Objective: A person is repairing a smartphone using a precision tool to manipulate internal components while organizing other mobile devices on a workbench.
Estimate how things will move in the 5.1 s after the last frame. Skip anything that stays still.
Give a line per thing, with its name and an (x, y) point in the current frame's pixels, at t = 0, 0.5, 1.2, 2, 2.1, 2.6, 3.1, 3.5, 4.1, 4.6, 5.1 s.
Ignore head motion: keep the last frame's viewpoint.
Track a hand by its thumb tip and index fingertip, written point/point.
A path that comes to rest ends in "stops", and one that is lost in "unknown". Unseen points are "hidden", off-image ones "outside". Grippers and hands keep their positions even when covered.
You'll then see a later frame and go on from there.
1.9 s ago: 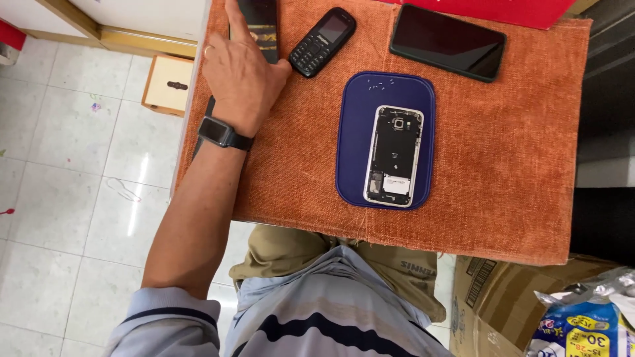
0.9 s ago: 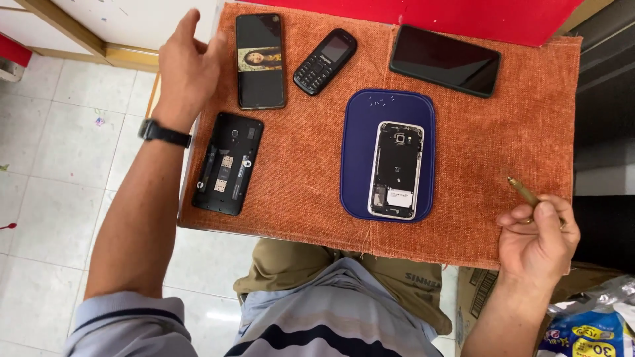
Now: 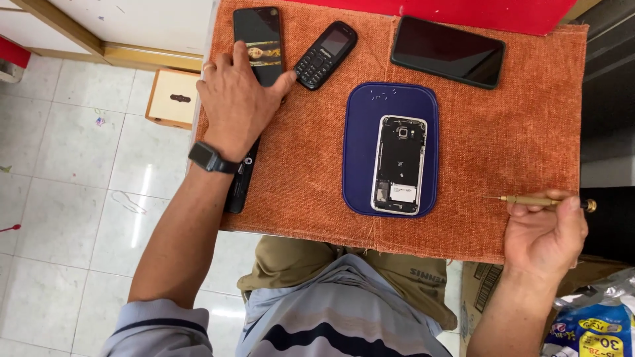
smartphone with blue-purple back: (261, 54) (265, 52) (264, 67) stops
gold precision screwdriver: (544, 201) (535, 203) stops
left hand: (296, 74)/(239, 43) (281, 92)/(246, 21) (234, 102)/(249, 35) (239, 75)/(227, 47) (226, 79)/(223, 55) (252, 110)/(257, 98) (264, 108)/(237, 88) (249, 70)/(224, 72) (255, 49)/(220, 50) (255, 36)/(216, 29) (232, 75)/(235, 82)
right hand: (570, 198)/(554, 197) (555, 199)/(539, 200) (553, 201)/(540, 200) (557, 200)/(542, 198) (560, 199)/(544, 198) (561, 195)/(544, 191) (556, 194)/(541, 192) (555, 194)/(540, 192) (553, 195)/(537, 192) (552, 195)/(539, 190) (552, 192)/(546, 192)

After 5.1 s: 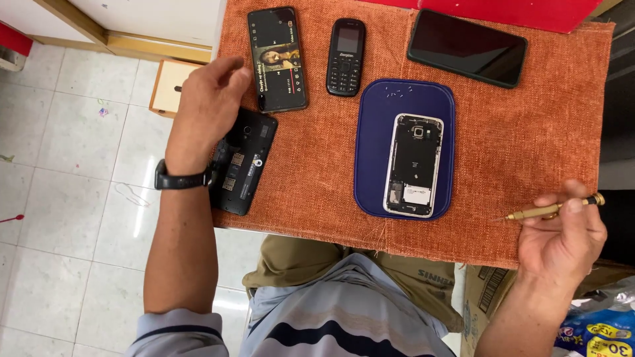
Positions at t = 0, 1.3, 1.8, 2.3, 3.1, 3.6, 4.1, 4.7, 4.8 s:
gold precision screwdriver: (551, 209) (510, 198) (435, 169) (428, 173) (417, 174) (407, 176) (415, 171) stops
left hand: (244, 72)/(246, 79) (283, 101)/(255, 70) (283, 103)/(251, 56) (284, 111)/(253, 61) (289, 115)/(252, 65) (393, 224)/(393, 198) (393, 222)/(396, 201) stops
right hand: (572, 200)/(565, 199) (525, 170)/(533, 171) (441, 153)/(448, 141) (432, 154)/(442, 147) (418, 158)/(428, 154) (412, 162)/(405, 151) (421, 152)/(425, 138) stops

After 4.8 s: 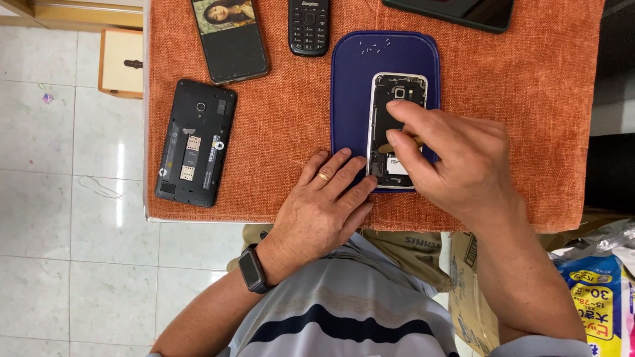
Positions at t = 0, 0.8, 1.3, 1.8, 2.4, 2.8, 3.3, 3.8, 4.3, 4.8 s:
smartphone with blue-purple back: (228, 18) (228, 18) (224, 11) outside outside outside outside (229, 4) (231, 42) (231, 42)
left hand: (371, 202)/(375, 179) (371, 206)/(374, 180) (272, 61)/(186, 22) (243, 45)/outside (225, 14)/outside (197, 5)/outside (249, 21)/outside (253, 22)/outside (407, 333)/(384, 328) unknown
right hand: (394, 122)/(396, 108) (382, 134)/(358, 130) (381, 141)/(361, 130) (393, 145)/(374, 139) (393, 145)/(380, 139) (393, 150)/(381, 142) (405, 146)/(382, 134) (380, 138)/(357, 125) (385, 140)/(359, 124) (399, 152)/(373, 139)

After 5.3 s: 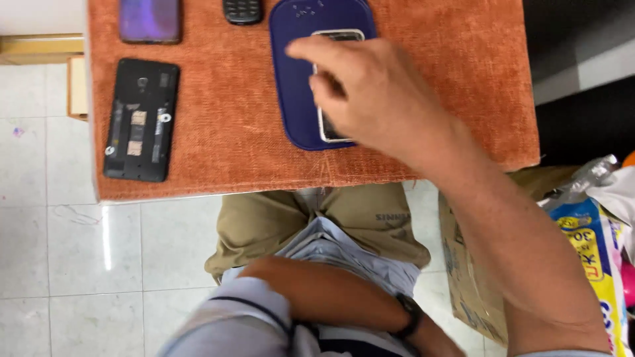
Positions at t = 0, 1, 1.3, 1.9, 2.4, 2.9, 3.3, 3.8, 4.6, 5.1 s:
gold precision screwdriver: hidden hidden (323, 43) (326, 43) (326, 43) (326, 45) (326, 43) outside outside hidden
left hand: outside/(441, 354) (367, 173)/(337, 114) (368, 168)/(337, 113) (365, 167)/(338, 117) (364, 167)/(337, 125) (363, 167)/(337, 124) (363, 167)/(338, 125) (323, 111)/(311, 83) (284, 3)/outside (323, 153)/(311, 105)
right hand: (319, 74)/(290, 51) (297, 44)/(277, 40) (307, 36)/(281, 21) (314, 32)/(285, 23) (315, 30)/(285, 21) (313, 32)/(285, 23) (324, 28)/(285, 26) outside outside (431, 167)/(410, 156)

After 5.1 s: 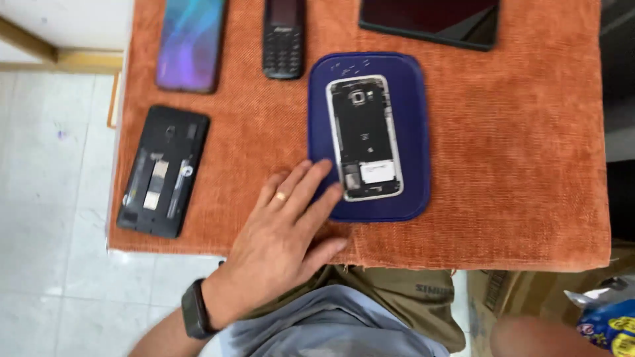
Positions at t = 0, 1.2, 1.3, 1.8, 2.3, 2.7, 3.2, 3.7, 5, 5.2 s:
gold precision screwdriver: hidden (378, 188) (378, 188) (373, 192) (379, 193) (364, 198) hidden hidden hidden hidden
left hand: (344, 239)/(336, 186) (347, 240)/(335, 175) (347, 240)/(335, 175) (352, 240)/(339, 175) (353, 242)/(342, 176) (355, 242)/(343, 178) (350, 256)/(346, 179) (352, 255)/(347, 176) (319, 190)/(342, 161) (318, 184)/(337, 161)
right hand: (474, 298)/(449, 285) (381, 154)/(394, 145) (380, 154)/(393, 145) (375, 157)/(386, 152) (380, 157)/(393, 150) (367, 161)/(369, 162) (340, 202)/(314, 179) (338, 189)/(309, 177) (356, 184)/(329, 180) (372, 175)/(327, 182)

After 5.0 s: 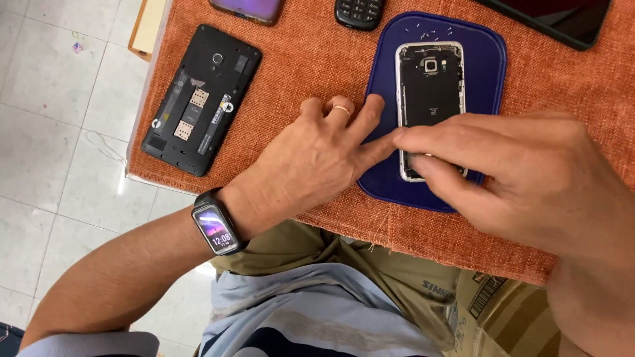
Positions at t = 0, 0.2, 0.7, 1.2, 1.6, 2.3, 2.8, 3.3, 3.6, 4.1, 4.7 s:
opened white-framed smartphone: (432, 110) (432, 110) (432, 110) (431, 108) (429, 107) (416, 104) (416, 103) stops
left hand: (365, 154)/(399, 127) (367, 146)/(394, 126) (367, 151)/(402, 127) (377, 135)/(394, 115) (465, 168)/(468, 159) (391, 122)/(398, 119) (392, 199)/(393, 129) (384, 181)/(386, 132) (386, 179)/(388, 129) (386, 182)/(393, 141) (387, 180)/(395, 136)
right hand: (425, 150)/(398, 138) (447, 144)/(397, 140) (419, 138)/(390, 144) (428, 150)/(394, 153) (434, 151)/(395, 153) (409, 146)/(368, 145) (399, 142)/(393, 127) (400, 152)/(381, 130) (398, 158)/(382, 134) (427, 150)/(394, 141) (390, 140)/(397, 140)

